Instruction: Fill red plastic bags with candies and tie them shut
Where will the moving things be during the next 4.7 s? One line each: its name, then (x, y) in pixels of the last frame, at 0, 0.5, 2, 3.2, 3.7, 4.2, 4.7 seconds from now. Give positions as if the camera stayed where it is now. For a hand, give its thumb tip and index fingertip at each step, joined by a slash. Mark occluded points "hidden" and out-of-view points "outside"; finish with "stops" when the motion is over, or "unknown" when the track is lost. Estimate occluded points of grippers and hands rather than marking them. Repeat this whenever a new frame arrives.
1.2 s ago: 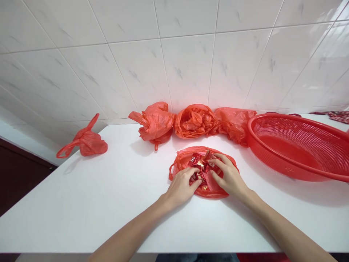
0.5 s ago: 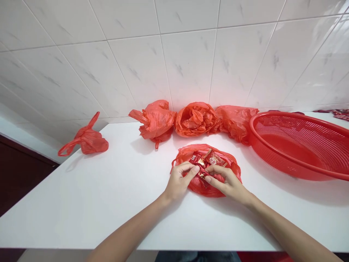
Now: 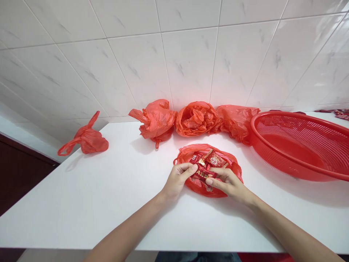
red and gold wrapped candy: (203, 174) (205, 169) (199, 167) (201, 166) (206, 170) (202, 172) (205, 168)
left hand: (200, 165)/(202, 176) (199, 164)/(201, 173) (191, 170)/(195, 170) (197, 165)/(199, 165) (203, 172)/(204, 172) (198, 165)/(199, 172) (201, 172)/(201, 178)
right hand: (206, 179)/(205, 185) (209, 172)/(206, 179) (200, 172)/(196, 153) (206, 168)/(207, 170) (201, 179)/(199, 175) (207, 168)/(212, 178) (211, 164)/(216, 175)

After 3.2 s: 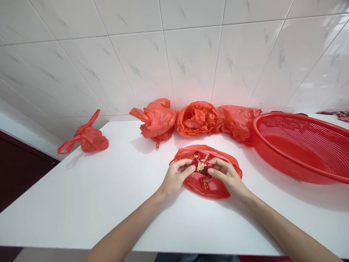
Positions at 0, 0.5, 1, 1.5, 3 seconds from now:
left hand: (198, 166)/(200, 166) (204, 173)/(205, 173) (199, 166)/(200, 173) (203, 173)/(202, 179) (203, 174)/(206, 172)
right hand: (208, 169)/(208, 171) (202, 180)/(200, 176) (209, 169)/(214, 179) (212, 166)/(217, 176) (207, 172)/(212, 182)

